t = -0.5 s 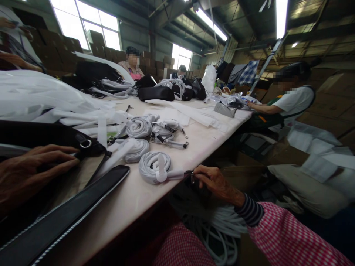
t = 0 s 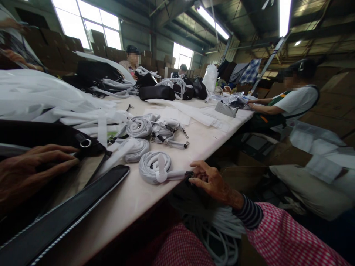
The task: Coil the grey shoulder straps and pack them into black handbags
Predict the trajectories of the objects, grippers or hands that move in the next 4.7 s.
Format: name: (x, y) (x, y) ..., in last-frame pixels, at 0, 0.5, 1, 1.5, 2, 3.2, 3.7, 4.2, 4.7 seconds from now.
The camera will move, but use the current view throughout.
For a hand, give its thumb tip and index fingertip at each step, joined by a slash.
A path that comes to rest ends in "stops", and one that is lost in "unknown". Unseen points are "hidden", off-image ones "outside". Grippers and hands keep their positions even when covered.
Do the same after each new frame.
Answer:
coiled grey shoulder strap: (155, 167) (157, 168) (121, 173) (125, 152) (135, 163) (140, 163) (138, 160) (130, 171) (129, 172)
right hand: (191, 179)/(189, 168) (197, 185)/(199, 184) (127, 186)/(135, 188) (93, 171)/(93, 173) (92, 170)/(96, 173) (89, 169)/(93, 167) (90, 167)/(93, 168) (89, 170)/(93, 171) (85, 167)/(82, 163)

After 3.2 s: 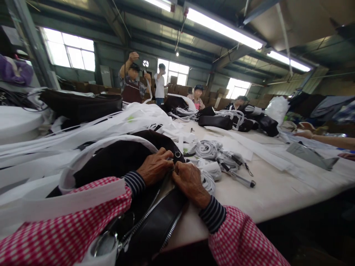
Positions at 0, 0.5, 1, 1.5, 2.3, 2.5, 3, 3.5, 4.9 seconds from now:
coiled grey shoulder strap: (206, 183) (205, 180) (200, 187) (198, 188) (201, 184) (201, 183) (199, 186) stops

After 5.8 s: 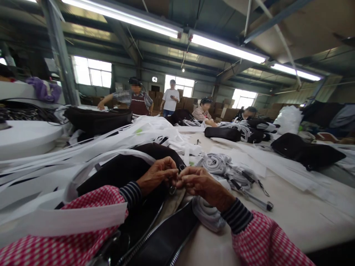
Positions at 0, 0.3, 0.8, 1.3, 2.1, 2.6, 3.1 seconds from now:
black zippered handbag with white-wrapped handles: (141, 205) (141, 200) (141, 202) (142, 202) (150, 183) (152, 181) (150, 192)
left hand: (181, 170)/(175, 170) (179, 169)/(176, 166) (180, 170)/(176, 173) (179, 168)/(175, 172) (181, 175)/(177, 179) (183, 174)/(178, 181) (187, 174)/(182, 170)
right hand: (183, 179)/(181, 180) (184, 168)/(184, 170) (181, 169)/(182, 173) (179, 169)/(180, 173) (178, 170)/(179, 174) (181, 169)/(182, 174) (189, 168)/(188, 170)

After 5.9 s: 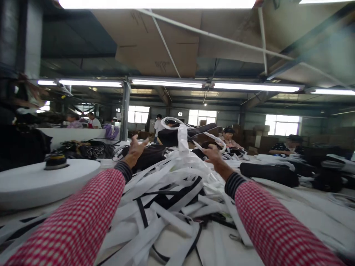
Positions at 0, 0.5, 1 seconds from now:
left hand: (149, 137)/(145, 136) (144, 161)/(143, 152) (142, 156)/(141, 158)

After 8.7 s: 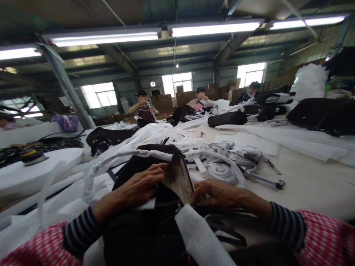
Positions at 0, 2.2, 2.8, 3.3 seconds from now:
left hand: (161, 187)/(166, 191) (164, 179)/(168, 185) (155, 179)/(154, 181) (153, 171)/(146, 179)

